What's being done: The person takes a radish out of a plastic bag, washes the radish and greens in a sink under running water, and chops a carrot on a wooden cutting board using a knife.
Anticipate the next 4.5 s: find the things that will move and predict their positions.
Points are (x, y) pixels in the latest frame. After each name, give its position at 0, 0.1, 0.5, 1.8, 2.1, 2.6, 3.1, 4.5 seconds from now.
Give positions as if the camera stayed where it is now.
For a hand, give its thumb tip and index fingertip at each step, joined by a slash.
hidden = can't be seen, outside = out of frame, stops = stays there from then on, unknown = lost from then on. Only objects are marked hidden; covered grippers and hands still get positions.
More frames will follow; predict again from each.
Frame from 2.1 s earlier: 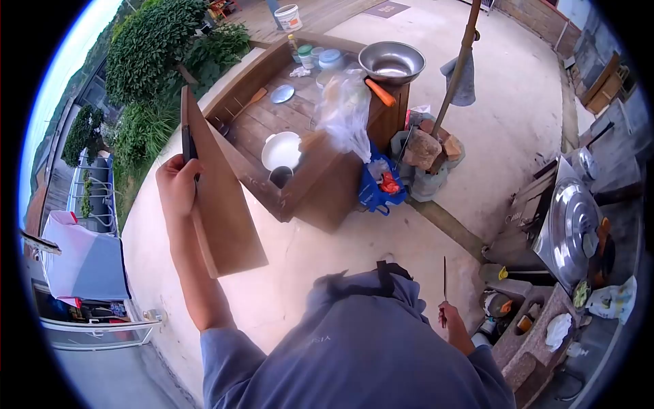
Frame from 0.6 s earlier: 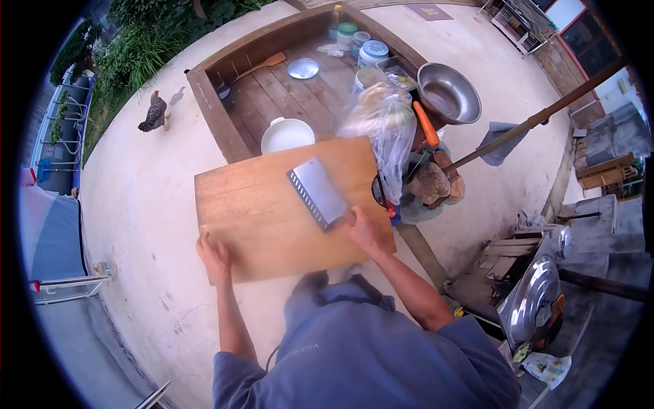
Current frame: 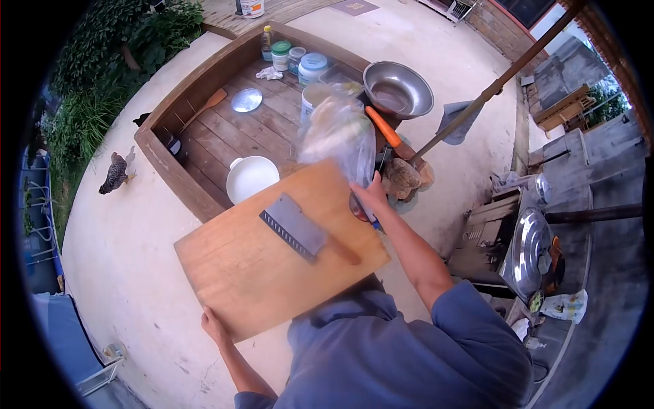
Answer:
wooden cutting board: (280, 252) (280, 250) (279, 240) (281, 225) stops
translucent plastic bag: (347, 148) (346, 146) (340, 131) (273, 189) (287, 232) (312, 224) (290, 223) (316, 235)
white radish with green top: hidden hidden hidden hidden hidden (309, 217) (293, 213) (295, 216)
left hand: (204, 307)/(214, 310) (203, 307)/(214, 309) (198, 293)/(208, 297) (224, 255)/(198, 241) (276, 268)/(251, 224) (287, 245)/(295, 227) (244, 239)/(251, 213) (268, 182)/(267, 182)
right hand: (357, 185)/(373, 177) (359, 180)/(367, 178) (362, 109)/(365, 110) (262, 126)/(256, 133) (273, 199)/(270, 206) (300, 206)/(303, 210) (368, 200)/(359, 183) (310, 216)/(301, 210)

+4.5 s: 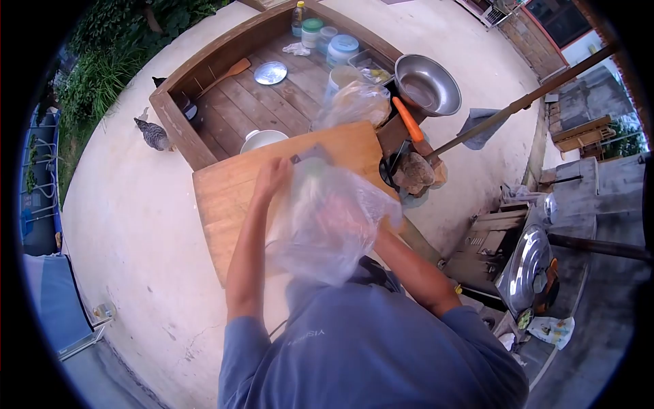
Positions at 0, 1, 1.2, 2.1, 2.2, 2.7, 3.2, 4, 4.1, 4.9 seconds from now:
translucent plastic bag: (327, 220) (305, 219) (303, 217) (284, 204) (272, 204) (230, 217) (239, 206) (254, 211) (252, 211) (251, 204)
white radish with green top: (312, 199) (273, 208) (274, 206) (290, 211) (294, 209) (313, 174) (334, 144) (396, 126) (400, 122) (451, 152)
bunch of loose green stems: hidden hidden hidden hidden hidden (225, 236) (232, 225) (240, 229) (239, 229) hidden
left hand: (286, 160)/(285, 159) (263, 162)/(267, 157) (269, 163)/(270, 159) (204, 167)/(207, 172) (192, 181)/(195, 184) (166, 238)/(170, 235) (175, 235)/(179, 233) (171, 235)/(179, 232) (176, 238)/(174, 241) (233, 231)/(228, 221)
right hand: (327, 202)/(318, 194) (288, 213)/(281, 195) (287, 211)/(280, 193) (301, 191)/(291, 192) (308, 187)/(298, 188) (329, 149)/(327, 145) (372, 123)/(361, 109) (443, 109)/(433, 103) (450, 109)/(440, 102) (503, 141)/(497, 130)

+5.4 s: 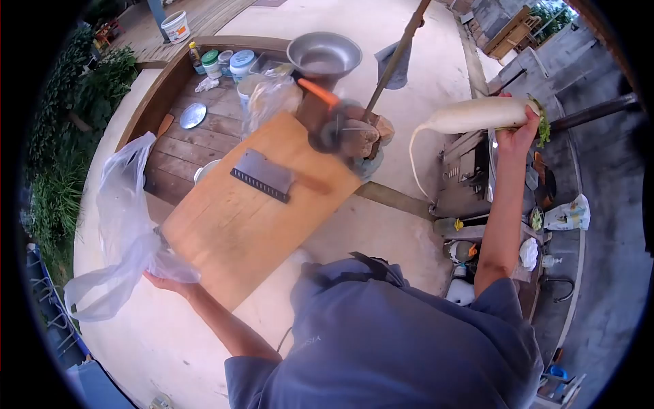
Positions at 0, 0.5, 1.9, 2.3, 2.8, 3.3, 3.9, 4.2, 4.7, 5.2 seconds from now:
translucent plastic bag: (128, 230) (377, 114) (546, 227) (545, 246) (537, 293) (533, 288) (536, 290) (538, 287) (529, 293) (537, 292)
white radish with green top: (478, 115) (537, 232) (512, 290) (518, 285) stops
left hand: (153, 259)/(144, 254) (420, 192)/(412, 180) (543, 252)/(534, 254) (546, 264)/(536, 267) (547, 283)/(539, 292) (545, 277)/(541, 289) (547, 275)/(540, 281) (546, 275)/(540, 279) (531, 261)/(527, 268) (541, 284)/(543, 279)
right hand: (526, 108)/(513, 96) (553, 236)/(548, 226) (514, 289)/(512, 292) (512, 291)/(510, 298) (537, 316)/(534, 311) (534, 314)/(534, 313) (540, 314)/(540, 312) (542, 314)/(543, 312) (545, 318)/(544, 318) (547, 315)/(546, 315)

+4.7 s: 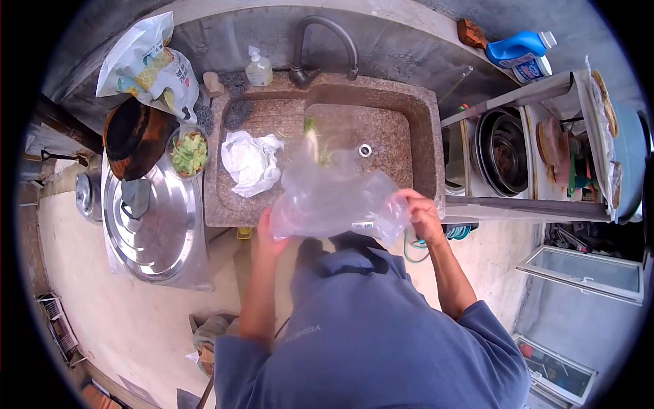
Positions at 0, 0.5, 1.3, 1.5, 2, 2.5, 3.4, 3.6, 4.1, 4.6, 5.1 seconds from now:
translucent plastic bag: (335, 202) (336, 191) (270, 338) (256, 342) (243, 320) (222, 303) (229, 271) (231, 263) stops
left hand: (268, 210)/(283, 201) (324, 252)/(307, 221) (293, 392)/(293, 396) (275, 393)/(278, 398) (259, 361)/(253, 358) (198, 294)/(196, 293) (230, 319)/(228, 316) (249, 315)/(249, 312) (305, 222)/(305, 211) (300, 170)/(295, 153) (298, 163)/(294, 152)
right hand: (410, 219)/(406, 219) (403, 209)/(400, 211) (262, 301)/(257, 281) (227, 314)/(227, 297) (214, 307)/(216, 307) (211, 278)/(212, 281) (281, 286)/(281, 284) (308, 245)/(304, 245) (305, 138)/(304, 134) (310, 118)/(308, 107) (319, 93)/(316, 73)

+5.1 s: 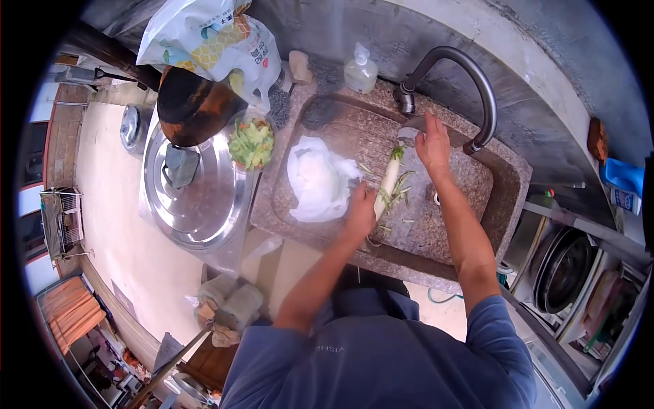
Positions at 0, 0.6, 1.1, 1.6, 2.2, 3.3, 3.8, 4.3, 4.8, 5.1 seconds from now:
bunch of loose green stems: (395, 191) (395, 191) (410, 181) (402, 174) hidden (411, 174) (409, 164) (380, 166) (391, 185) (401, 165)
left hand: (370, 203)/(370, 188) (368, 201)/(372, 193) (420, 167)/(423, 158) (416, 158)/(421, 154) (390, 197)/(392, 193) (423, 161)/(425, 158) (415, 137)/(427, 150) (412, 171)/(408, 168) (412, 184)/(411, 181) (427, 169)/(427, 162)
right hand: (423, 134)/(429, 110) (371, 173)/(372, 167) (429, 168)/(431, 159) (429, 184)/(433, 170) (407, 207)/(405, 197) (429, 179)/(432, 170) (434, 183)/(435, 179) (396, 202)/(401, 199) (419, 192)/(421, 185) (425, 176)/(427, 169)

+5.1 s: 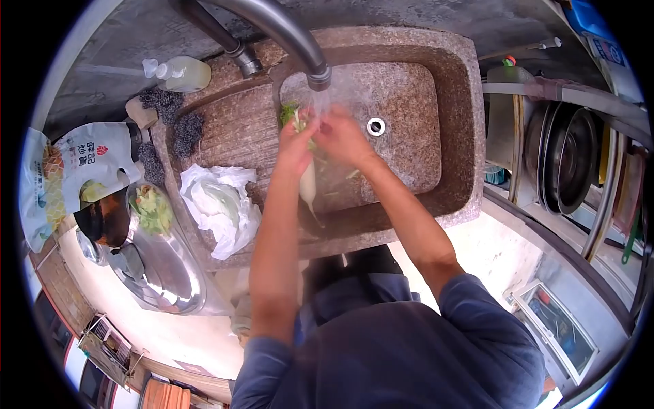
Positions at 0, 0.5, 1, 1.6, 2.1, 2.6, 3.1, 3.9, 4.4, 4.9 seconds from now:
bunch of loose green stems: (299, 125) (286, 137) (291, 164) (294, 166) (294, 149) (275, 181) (238, 257) (253, 337) (232, 323) (203, 284)
left hand: (317, 119)/(315, 110) (291, 122)/(296, 132) (303, 157)/(305, 153) (306, 161)/(306, 156) (296, 134)/(299, 130) (291, 173)/(284, 167) (260, 255)/(251, 248) (256, 334)/(255, 333) (233, 323)/(233, 321) (208, 288)/(205, 283)
right hand: (319, 131)/(316, 120) (353, 181)/(349, 175) (312, 137)/(313, 134) (315, 136)/(315, 134) (327, 155)/(317, 149) (340, 228)/(337, 225) (376, 308)/(372, 300) outside (203, 399)/(200, 400) (208, 367)/(203, 367)

